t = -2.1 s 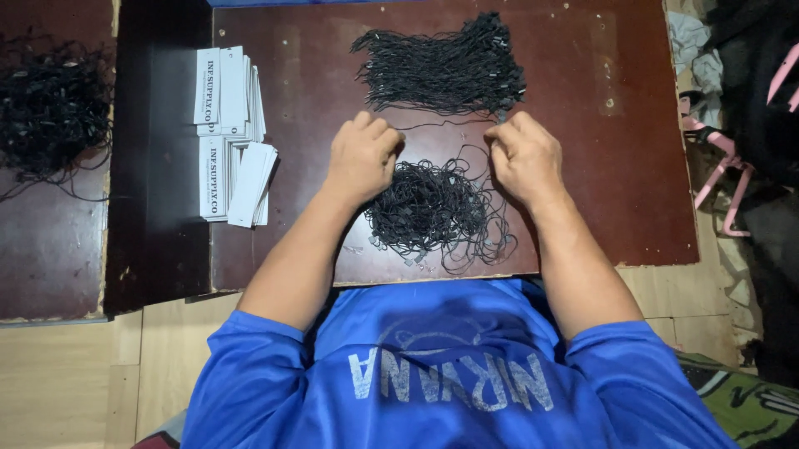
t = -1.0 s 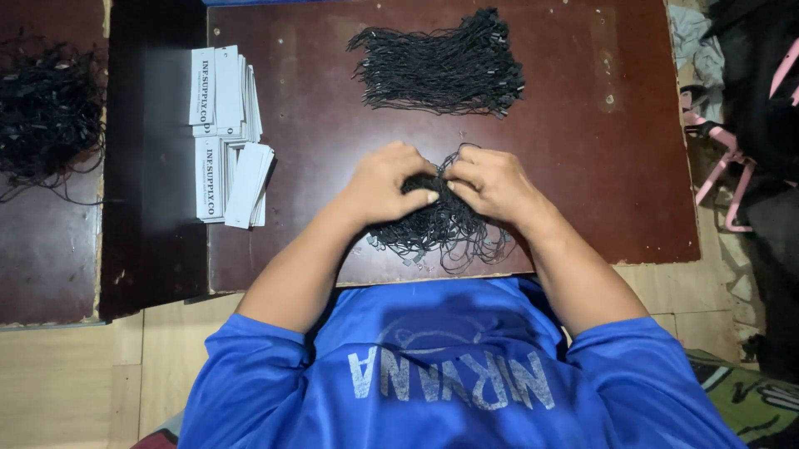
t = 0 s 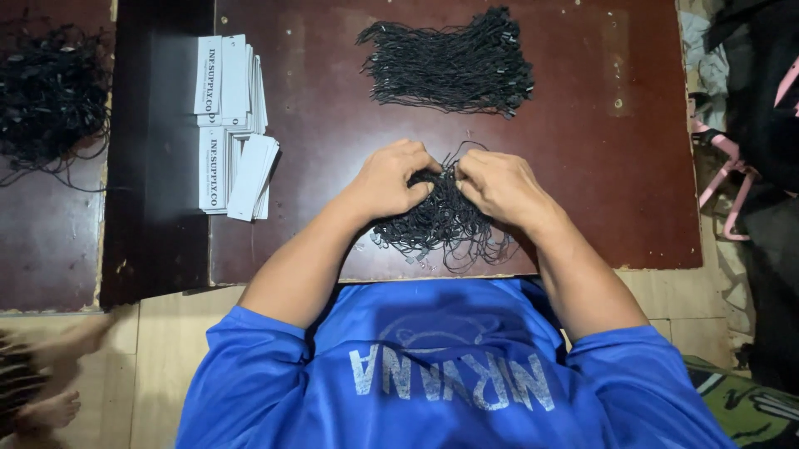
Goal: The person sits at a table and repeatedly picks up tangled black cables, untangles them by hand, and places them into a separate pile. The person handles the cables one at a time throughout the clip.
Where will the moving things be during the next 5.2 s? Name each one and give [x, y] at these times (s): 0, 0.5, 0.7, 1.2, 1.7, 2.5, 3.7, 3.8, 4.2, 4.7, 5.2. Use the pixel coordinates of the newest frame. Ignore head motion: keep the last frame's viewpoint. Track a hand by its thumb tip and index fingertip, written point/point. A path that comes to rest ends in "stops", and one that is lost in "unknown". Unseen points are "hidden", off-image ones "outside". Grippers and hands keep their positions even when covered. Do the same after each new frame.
thin black cable: hidden [459, 167] [467, 170] [470, 134] [455, 141] [443, 126] [447, 122] [448, 121] [449, 113] stops
left hand: [432, 188]/[435, 174] [452, 174]/[457, 142] [472, 180]/[477, 161] [432, 150]/[434, 151] [437, 150]/[434, 152] [384, 124]/[375, 122] [382, 125]/[383, 123] [380, 126]/[384, 120] [385, 132]/[388, 110] [394, 124]/[398, 116] [406, 134]/[407, 123]
right hand: [459, 185]/[465, 180] [466, 173]/[469, 169] [476, 157]/[481, 153] [529, 119]/[529, 109] [485, 157]/[471, 152] [504, 134]/[506, 126] [521, 135]/[511, 134] [523, 135]/[512, 132] [520, 134]/[514, 126] [512, 137]/[507, 130] [503, 141]/[495, 134]

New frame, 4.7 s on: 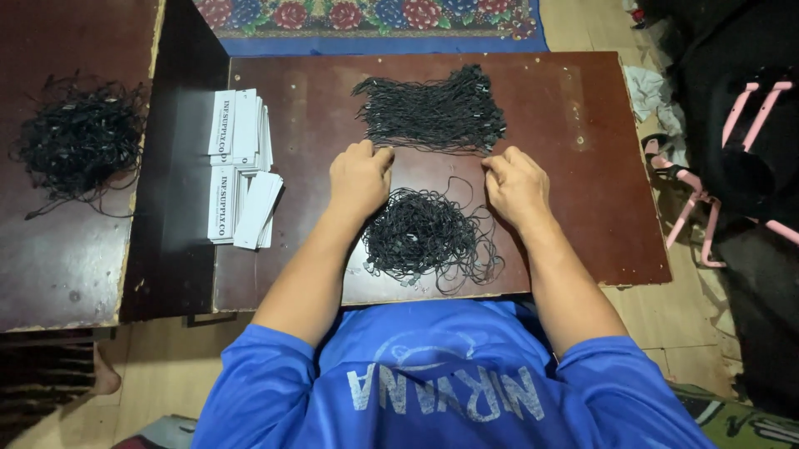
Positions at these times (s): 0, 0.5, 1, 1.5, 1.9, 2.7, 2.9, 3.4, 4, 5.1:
thin black cable: hidden hidden hidden hidden hidden [441, 204] [444, 195] [445, 202] [452, 187] [446, 164]
left hand: [385, 163]/[389, 156] [396, 171]/[397, 161] [418, 208]/[411, 200] [417, 208]/[420, 199] [411, 206]/[417, 201] [435, 210]/[431, 206] [428, 207]/[425, 205] [449, 219]/[455, 189] [442, 205]/[443, 205] [407, 169]/[407, 172]
right hand: [490, 172]/[485, 166] [482, 175]/[475, 169] [448, 208]/[458, 207] [439, 207]/[439, 203] [454, 197]/[449, 193] [446, 204]/[451, 197] [456, 197]/[462, 194] [453, 197]/[452, 195] [473, 176]/[470, 171] [497, 161]/[491, 157]

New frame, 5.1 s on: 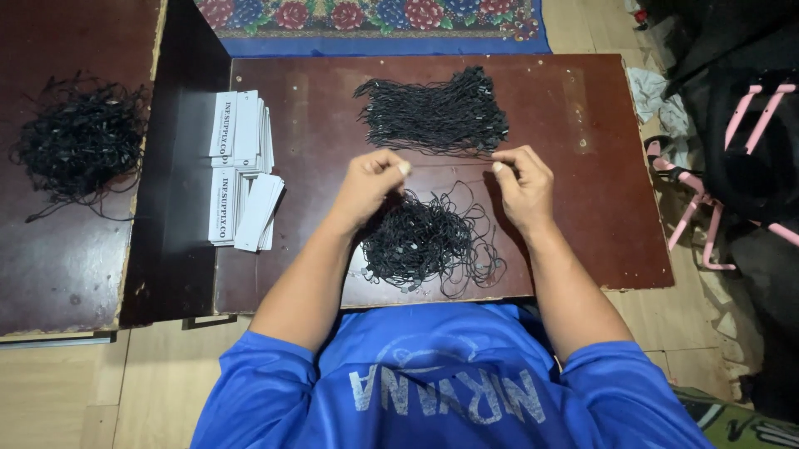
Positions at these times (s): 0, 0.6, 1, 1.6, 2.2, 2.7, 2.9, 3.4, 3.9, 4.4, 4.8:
thin black cable: [448, 165] [433, 169] [435, 169] [434, 168] [430, 160] [432, 156] [434, 155] hidden hidden hidden hidden
left hand: [409, 170]/[409, 173] [381, 170]/[372, 168] [360, 158]/[358, 155] [377, 168]/[375, 173] [375, 171]/[372, 160] [379, 167]/[373, 145] [404, 178]/[403, 173] [411, 178]/[414, 171] [412, 187]/[417, 179] [421, 190]/[422, 179] [448, 222]/[450, 199]
right hand: [499, 162]/[493, 158] [487, 173]/[490, 169] [504, 163]/[500, 156] [497, 175]/[489, 175] [496, 176]/[489, 171] [491, 174]/[488, 163] [477, 182]/[469, 176] [469, 188]/[463, 183] [457, 206]/[468, 207] [456, 206]/[454, 201] [450, 205]/[442, 201]

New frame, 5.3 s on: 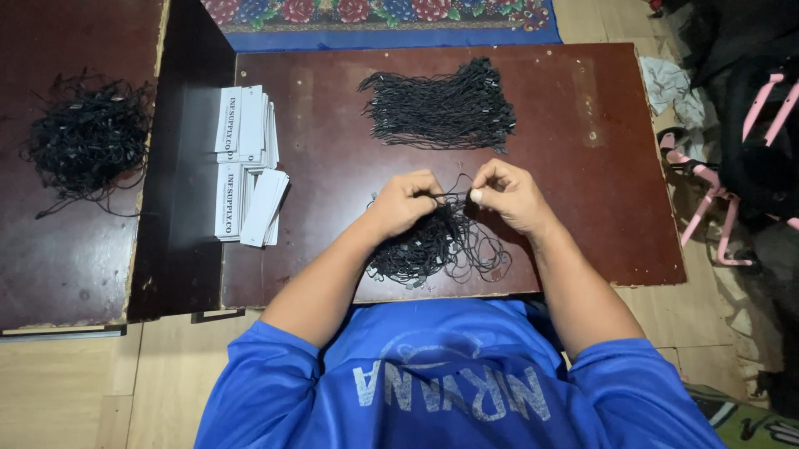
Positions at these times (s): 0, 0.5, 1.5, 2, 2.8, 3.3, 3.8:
thin black cable: [454, 195] [453, 190] [456, 184] [456, 181] [469, 183] [477, 169] [458, 189]
left hand: [437, 203]/[442, 204] [435, 200]/[438, 202] [439, 184]/[438, 157] [446, 202]/[450, 201] [449, 213]/[449, 216] [428, 205]/[434, 204] [459, 215]/[455, 203]
right hand: [473, 194]/[477, 187] [473, 197]/[468, 190] [471, 187]/[478, 181] [478, 178]/[479, 180] [516, 154]/[511, 158] [539, 147]/[536, 151] [465, 190]/[465, 195]

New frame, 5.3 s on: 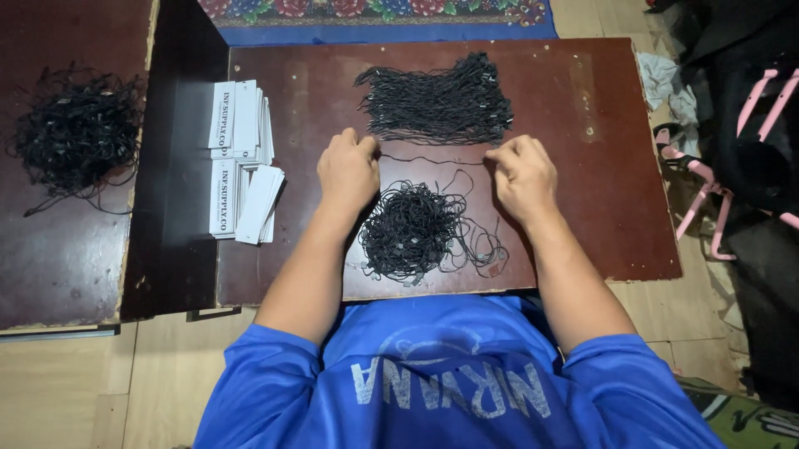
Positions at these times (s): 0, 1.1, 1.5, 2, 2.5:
thin black cable: [433, 161] [452, 151] [448, 150] [447, 146] [440, 148]
left hand: [371, 162]/[371, 156] [412, 170]/[415, 163] [415, 171]/[419, 165] [421, 174]/[422, 159] [408, 159]/[419, 152]
right hand: [502, 159]/[491, 159] [521, 155]/[520, 147] [496, 164]/[491, 161] [486, 166]/[477, 156] [475, 168]/[463, 159]

